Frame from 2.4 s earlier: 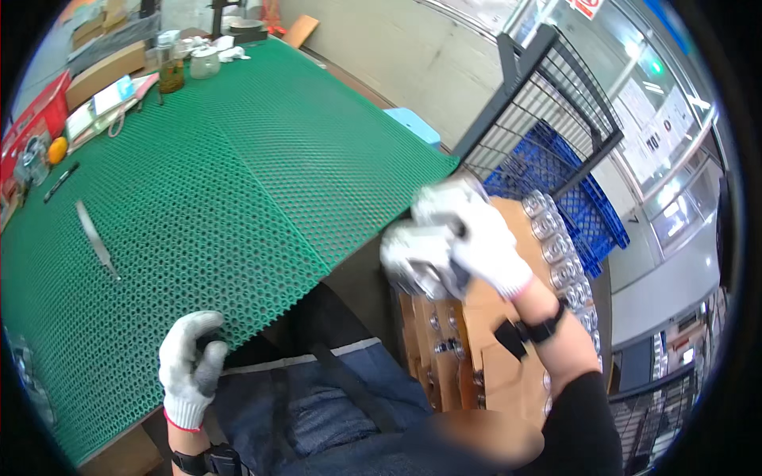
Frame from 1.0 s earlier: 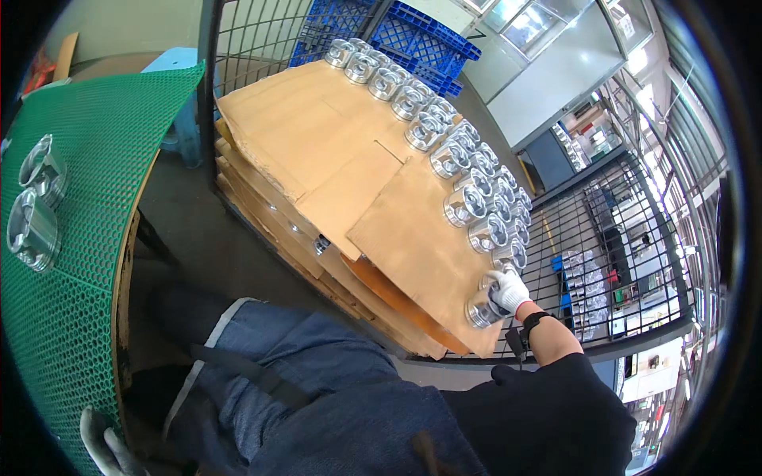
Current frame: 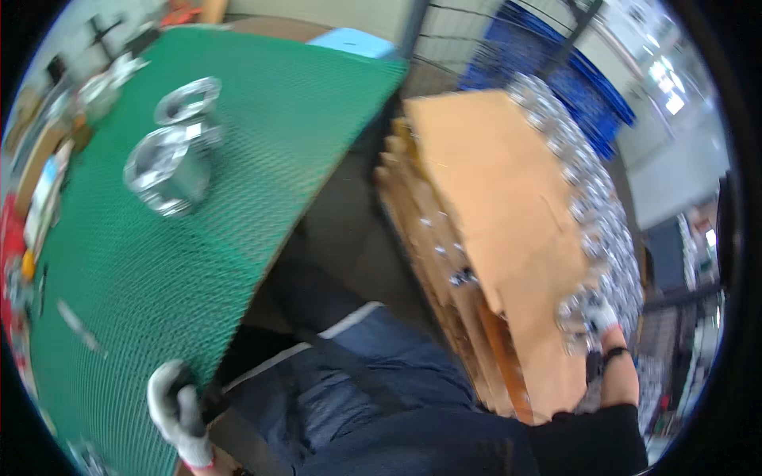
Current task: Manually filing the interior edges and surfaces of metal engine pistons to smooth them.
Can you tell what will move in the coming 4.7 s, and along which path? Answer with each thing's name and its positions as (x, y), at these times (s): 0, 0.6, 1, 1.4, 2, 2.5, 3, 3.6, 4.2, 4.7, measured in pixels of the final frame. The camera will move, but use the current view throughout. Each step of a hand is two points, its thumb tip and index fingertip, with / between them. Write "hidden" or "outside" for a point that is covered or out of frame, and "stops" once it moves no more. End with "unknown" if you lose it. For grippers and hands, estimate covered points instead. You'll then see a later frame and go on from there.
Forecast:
flat metal hand file: (80, 327) (80, 327) (80, 327) (80, 327) (73, 322) (83, 402) (256, 229) (296, 259) (207, 377) (171, 413)
shiny metal piston: hidden (548, 317) (161, 350) (137, 335) (137, 335) (137, 335) (137, 335) (146, 359) (152, 414) (148, 426)
left hand: (184, 390)/(174, 367) (190, 419)/(166, 402) (169, 447)/(148, 438) (168, 446)/(145, 427) (92, 333)/(81, 329) (99, 416)/(94, 401) (180, 412)/(126, 375) (153, 365)/(120, 350) (163, 407)/(134, 394) (136, 417)/(146, 389)
right hand: (584, 309)/(587, 291) (555, 297)/(558, 262) (144, 308)/(103, 302) (141, 290)/(98, 272) (246, 275)/(218, 267) (236, 301)/(210, 290) (245, 301)/(230, 270) (339, 294)/(313, 248) (275, 361)/(229, 352) (216, 386)/(192, 387)

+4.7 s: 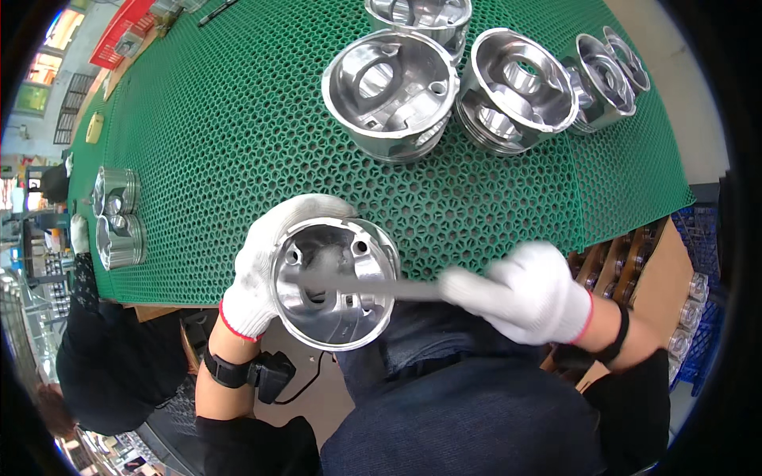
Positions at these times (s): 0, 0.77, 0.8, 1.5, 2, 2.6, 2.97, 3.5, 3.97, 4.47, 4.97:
flat metal hand file: (393, 289) (475, 157) (473, 146) (348, 265) (420, 276) (504, 158) (522, 147) (509, 158) (548, 165) (577, 162) (539, 154)
shiny metal piston: (336, 282) (270, 245) (277, 241) (325, 257) (328, 279) (224, 237) (138, 290) (111, 273) stops
shiny metal piston: (391, 95) (391, 95) (391, 95) (391, 95) (391, 95) (391, 95) (391, 95) (391, 95) (409, 84) (323, 195) (332, 186)
left hand: (320, 253)/(338, 212) (326, 255)/(215, 206) (331, 258)/(195, 218) (317, 239)/(323, 197) (336, 255)/(342, 212) (174, 236)/(191, 210) (125, 293)/(115, 282) (116, 285)/(89, 284) (426, 136)/(431, 120) (315, 244)/(257, 181) (320, 235)/(279, 180)
right hand: (472, 300)/(451, 282) (512, 253)/(502, 190) (519, 248)/(504, 191) (453, 306)/(416, 262) (481, 300)/(435, 260) (542, 234)/(527, 176) (555, 223)/(552, 168) (527, 236)/(527, 188) (554, 231)/(547, 169) (583, 189)/(578, 145) (552, 207)/(544, 157)

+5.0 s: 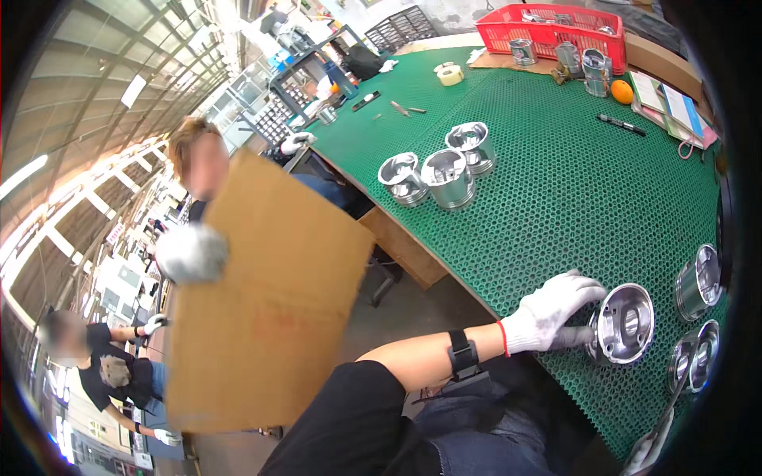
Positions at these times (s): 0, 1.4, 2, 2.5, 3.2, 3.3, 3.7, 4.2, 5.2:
flat metal hand file: (671, 402) (668, 390) (658, 393) (661, 391) (582, 372) (589, 323) (607, 306) (641, 356) (573, 379)
shiny metal piston: (620, 325) (623, 327) (612, 325) (611, 323) (566, 343) (566, 342) (554, 351) (611, 303) (585, 358)
left hand: (585, 339)/(603, 292) (586, 330)/(602, 293) (583, 329)/(598, 293) (589, 334)/(606, 296) (586, 337)/(598, 314) (591, 332)/(601, 320) (571, 347)/(589, 327) (569, 340)/(565, 269) (582, 359)/(605, 336)
right hand: (648, 437)/(669, 408) (640, 433)/(665, 406) (630, 439)/(655, 410) (631, 440)/(660, 410) (579, 425)/(601, 385) (585, 402)/(607, 356) (605, 380)/(621, 338) (613, 431)/(638, 393) (576, 430)/(594, 391)

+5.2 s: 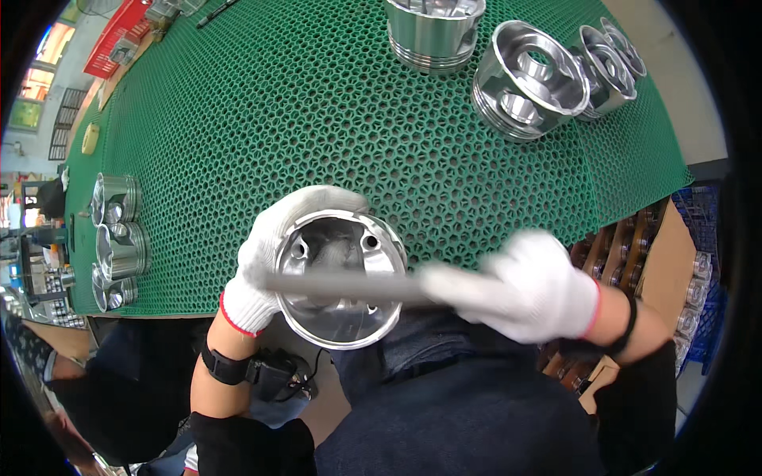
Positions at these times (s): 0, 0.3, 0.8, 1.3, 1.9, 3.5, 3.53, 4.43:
flat metal hand file: (375, 287) (437, 287) (496, 99) (505, 105) (515, 98) (373, 258) (346, 239) (332, 183)
shiny metal piston: (341, 278) (340, 280) (340, 281) (343, 280) (128, 302) stops
shiny metal piston: (530, 81) (530, 81) (530, 81) (530, 81) (530, 81) (327, 251) (324, 252) (332, 277)
left hand: (353, 264)/(355, 206) (347, 248)/(357, 212) (295, 275)/(299, 220) (323, 308)/(344, 282) (153, 300)/(130, 292) (300, 224)/(317, 183) (281, 215)/(318, 184) (335, 259)/(331, 208)
right hand: (458, 308)/(417, 269) (485, 309)/(448, 267) (538, 208)/(510, 150) (537, 184)/(520, 127) (540, 174)/(528, 125) (457, 297)/(418, 245) (442, 288)/(402, 235) (455, 249)/(421, 189)

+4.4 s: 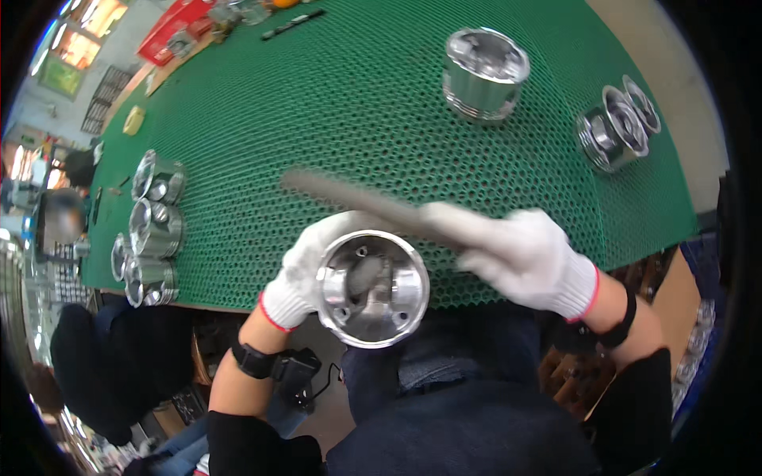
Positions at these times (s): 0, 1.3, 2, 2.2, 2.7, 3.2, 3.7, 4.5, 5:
flat metal hand file: (383, 207) (504, 170) (340, 251) (426, 325) (362, 246) (559, 161) (570, 169) (559, 175) (502, 228)
shiny metal piston: (373, 288) (353, 217) (344, 269) (348, 282) (340, 277) (352, 282) (341, 230) (188, 105) (188, 105)
shiny metal piston: (485, 75) (485, 75) (485, 75) (485, 75) (485, 75) (485, 75) (485, 75) (484, 80) (383, 267)
left hand: (378, 272)/(379, 228) (308, 242)/(282, 203) (343, 265)/(346, 219) (356, 266)/(355, 228) (313, 219)/(358, 228) (285, 301)/(295, 257) (311, 267)/(331, 231) (480, 108)/(475, 88) (335, 275)/(332, 237)
right hand: (480, 276)/(459, 221) (537, 249)/(529, 201) (424, 296)/(389, 246) (472, 344)/(441, 309) (456, 287)/(422, 237) (577, 232)/(569, 186) (588, 239)/(585, 190) (564, 258)/(565, 207) (539, 308)/(538, 261)

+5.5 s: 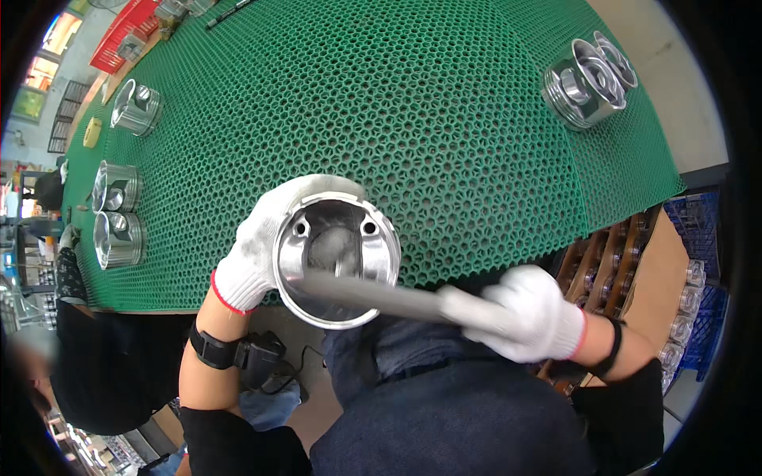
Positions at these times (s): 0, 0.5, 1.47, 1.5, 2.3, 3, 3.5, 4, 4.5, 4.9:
flat metal hand file: (391, 300) (399, 247) (444, 276) (424, 267) (339, 220) (489, 145) (556, 114) (622, 85) (403, 144) (521, 140)
shiny metal piston: (337, 259) (337, 261) (329, 239) (330, 240) (326, 264) (163, 292) (112, 276) (110, 282) stops
shiny metal piston: (583, 84) (583, 84) (583, 84) (583, 84) (583, 84) (583, 84) (583, 84) (572, 80) (411, 166) (375, 139)
left hand: (352, 244)/(356, 197) (317, 210)/(356, 201) (300, 240)/(278, 190) (310, 236)/(294, 184) (317, 204)/(343, 202) (146, 289)/(134, 273) (121, 301)/(106, 282) (189, 323)/(164, 295) (319, 289)/(252, 219) (366, 212)/(287, 131)
right hand: (456, 325)/(421, 294) (490, 260)/(439, 227) (506, 315)/(489, 267) (495, 313)/(474, 265) (447, 237)/(379, 195) (530, 216)/(520, 164) (536, 208)/(539, 160) (620, 115)/(604, 86) (488, 205)/(439, 175) (529, 229)/(531, 188)

